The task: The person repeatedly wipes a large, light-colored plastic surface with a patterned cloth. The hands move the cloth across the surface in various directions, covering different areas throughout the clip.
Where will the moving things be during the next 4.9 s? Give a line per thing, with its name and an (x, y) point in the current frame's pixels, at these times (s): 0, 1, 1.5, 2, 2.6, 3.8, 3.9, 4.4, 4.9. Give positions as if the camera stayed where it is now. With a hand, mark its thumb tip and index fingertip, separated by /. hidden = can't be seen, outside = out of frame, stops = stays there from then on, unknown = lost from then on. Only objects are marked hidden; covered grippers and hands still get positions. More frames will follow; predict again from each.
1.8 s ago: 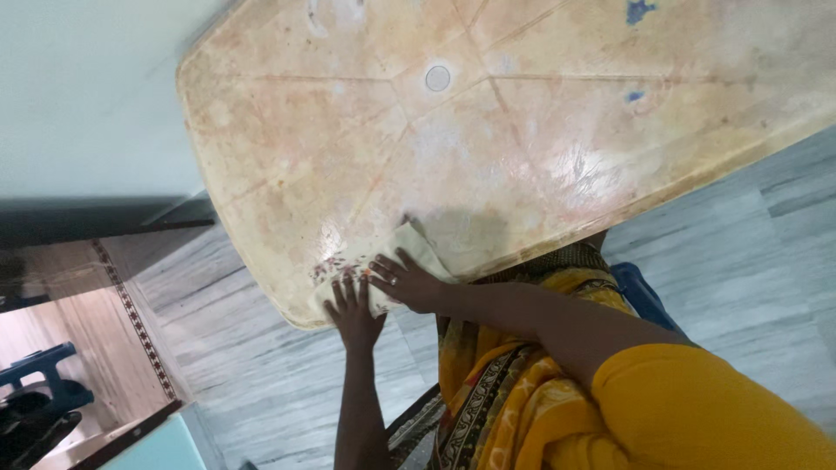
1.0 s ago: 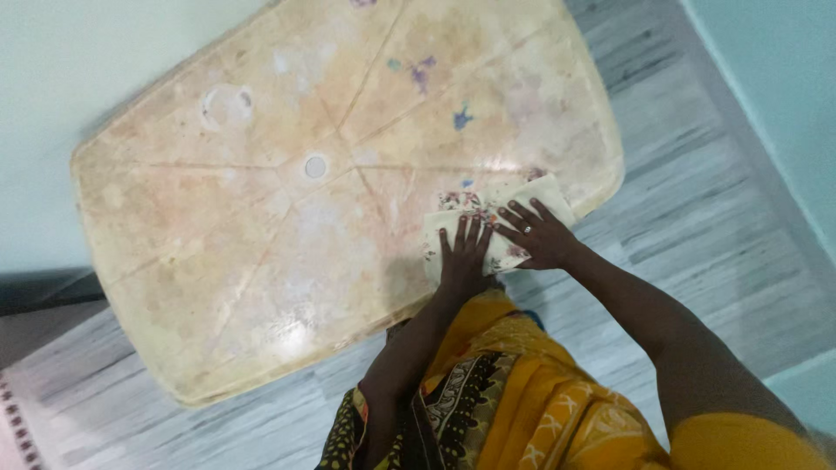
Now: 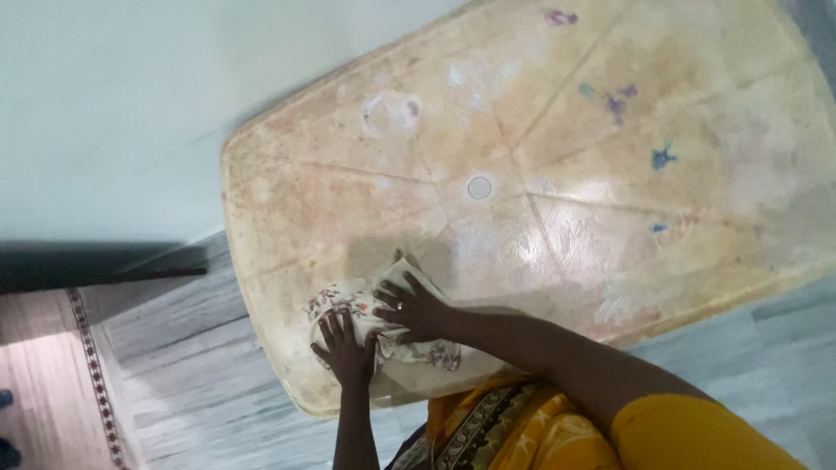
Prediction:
cream floral cloth: (381, 317) (733, 188) (728, 171) (646, 84) (601, 227) (446, 221) (381, 246) (330, 316) (514, 159)
left hand: (379, 331)/(345, 307) (716, 193)/(709, 147) (643, 132)/(644, 125) (556, 178)/(561, 163) (540, 234)/(526, 211) (441, 235)/(422, 208) (382, 262)/(356, 240) (328, 340)/(296, 341) (510, 163)/(508, 125)
right hand: (399, 345)/(376, 312) (753, 206)/(777, 153) (812, 117)/(819, 106) (796, 117)/(784, 114) (661, 200)/(660, 173) (448, 227)/(443, 211) (386, 256)/(375, 237) (330, 339)/(306, 324) (512, 176)/(526, 148)

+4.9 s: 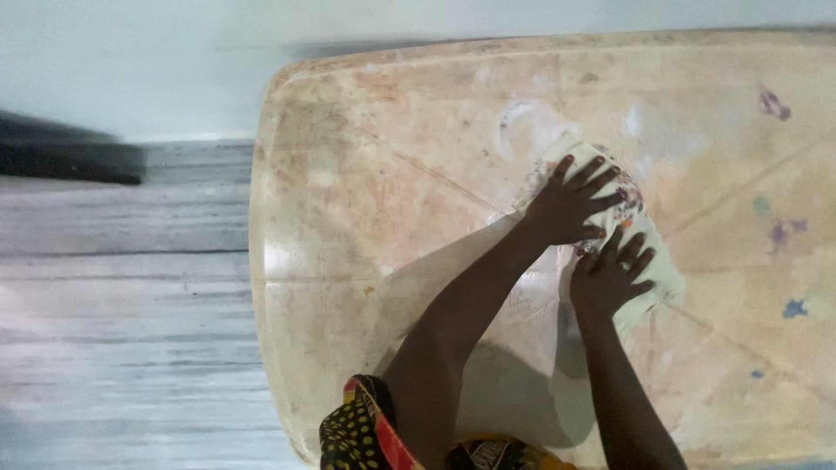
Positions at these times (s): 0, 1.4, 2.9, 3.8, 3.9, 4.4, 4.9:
cream floral cloth: (605, 228) (387, 334) (443, 444) (767, 436) (716, 430) (463, 447) (603, 325)
left hand: (597, 230)/(624, 187) (383, 353)/(348, 348) outside/(409, 434) (726, 443)/(753, 414) (673, 437)/(684, 400) outside/(411, 444) (569, 344)/(559, 307)
right hand: (591, 245)/(625, 221) (393, 349)/(368, 330) outside/(420, 457) (743, 444)/(779, 419) (705, 444)/(736, 417) outside/(452, 448) (605, 356)/(619, 317)

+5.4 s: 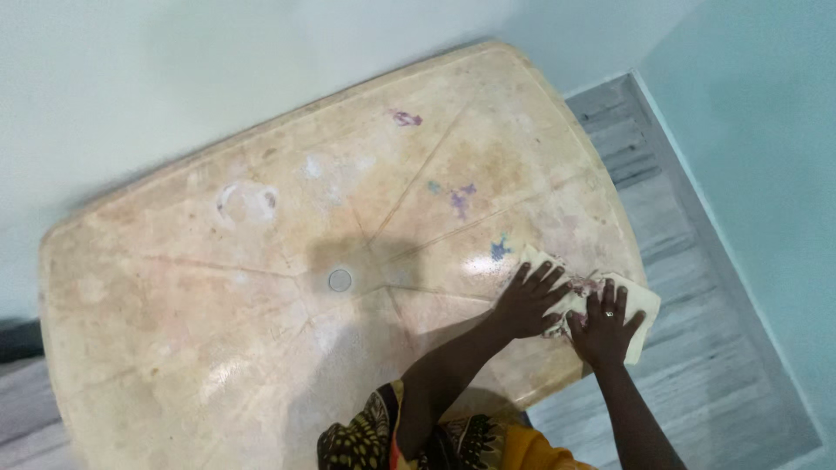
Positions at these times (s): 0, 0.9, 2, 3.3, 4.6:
cream floral cloth: (579, 303) (200, 464) (565, 246) (327, 152) (345, 376)
left hand: (560, 316)/(569, 283) outside (558, 248)/(566, 214) (312, 176)/(282, 156) (318, 440)/(309, 409)
right hand: (566, 313)/(589, 284) outside/(185, 465) (561, 264)/(591, 240) (332, 171)/(328, 135) (415, 418)/(408, 394)

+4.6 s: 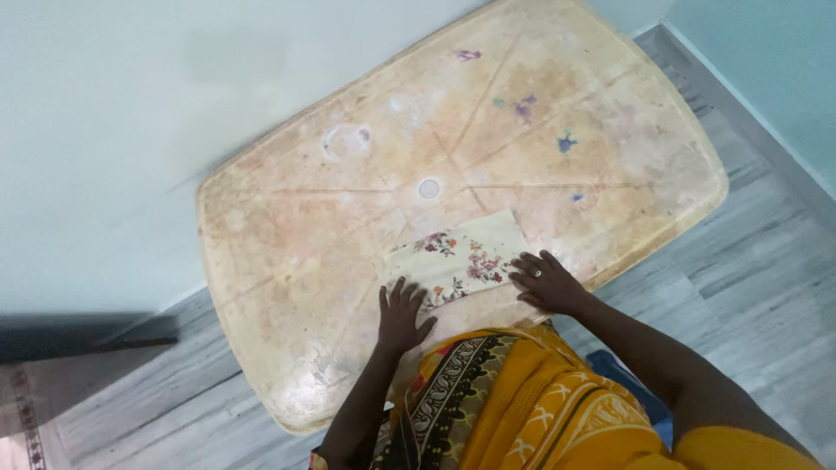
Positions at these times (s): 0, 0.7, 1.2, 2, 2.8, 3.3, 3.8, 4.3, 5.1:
cream floral cloth: (453, 261) (453, 225) (522, 181) (419, 241) (512, 120) (706, 148) (405, 113) (430, 71) (586, 157)
left hand: (434, 319)/(424, 290) (406, 228)/(393, 209) (524, 193)/(505, 162) (421, 256)/(392, 239) (508, 124)/(485, 98) (712, 140)/(734, 123) (393, 123)/(368, 112) (423, 78)/(396, 66) (583, 159)/(582, 127)
right hand: (521, 296)/(513, 274) (484, 175)/(482, 158) (529, 199)/(529, 165) (425, 256)/(415, 224) (519, 137)/(518, 105) (675, 173)/(714, 153) (410, 137)/(400, 106) (434, 87)/(429, 58) (578, 185)/(595, 156)

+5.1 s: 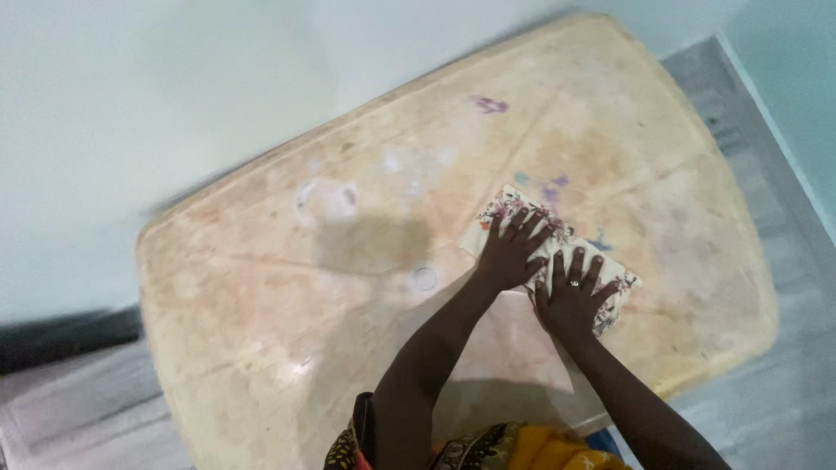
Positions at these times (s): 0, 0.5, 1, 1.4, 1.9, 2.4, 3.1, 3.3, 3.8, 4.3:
cream floral cloth: (550, 257) (220, 271) (246, 408) (431, 313) (502, 251) (217, 187) (275, 386) (349, 349) (512, 354) (313, 413)
left hand: (545, 261)/(550, 226) (218, 278)/(182, 267) (254, 418)/(217, 422) (430, 329)/(403, 301) (491, 254)/(496, 226) (212, 197)/(176, 183) (280, 395)/(244, 404) (351, 355)/(317, 347) (504, 381)/(495, 344) (320, 436)/(287, 411)
right hand: (537, 283)/(560, 254) (230, 287)/(216, 255) (259, 427)/(230, 402) (442, 334)/(434, 296) (488, 265)/(509, 234) (229, 205)/(220, 172) (294, 399)/(267, 384) (367, 365)/(340, 350) (517, 386)/(511, 349) (331, 438)/(308, 414)

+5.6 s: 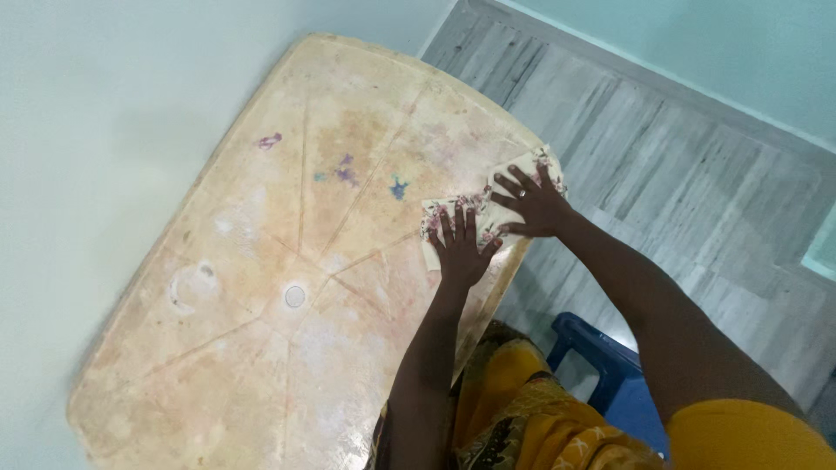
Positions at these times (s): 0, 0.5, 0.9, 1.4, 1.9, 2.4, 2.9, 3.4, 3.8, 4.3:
cream floral cloth: (490, 211) (411, 336) outside (323, 380) (428, 138) (302, 304) outside (317, 285) (514, 128) (452, 123)
left hand: (500, 242)/(470, 210) (420, 373)/(381, 349) outside (326, 403)/(288, 399) (419, 156)/(400, 131) (299, 328)/(266, 322) outside (324, 316)/(293, 304) (498, 147)/(496, 119) (446, 144)/(432, 120)
right hand: (500, 234)/(489, 196) (420, 363)/(399, 324) outside (341, 408)/(319, 370) (425, 155)/(431, 116) (306, 325)/(295, 288) outside (322, 308)/(300, 276) (510, 147)/(532, 115) (454, 138)/(465, 110)

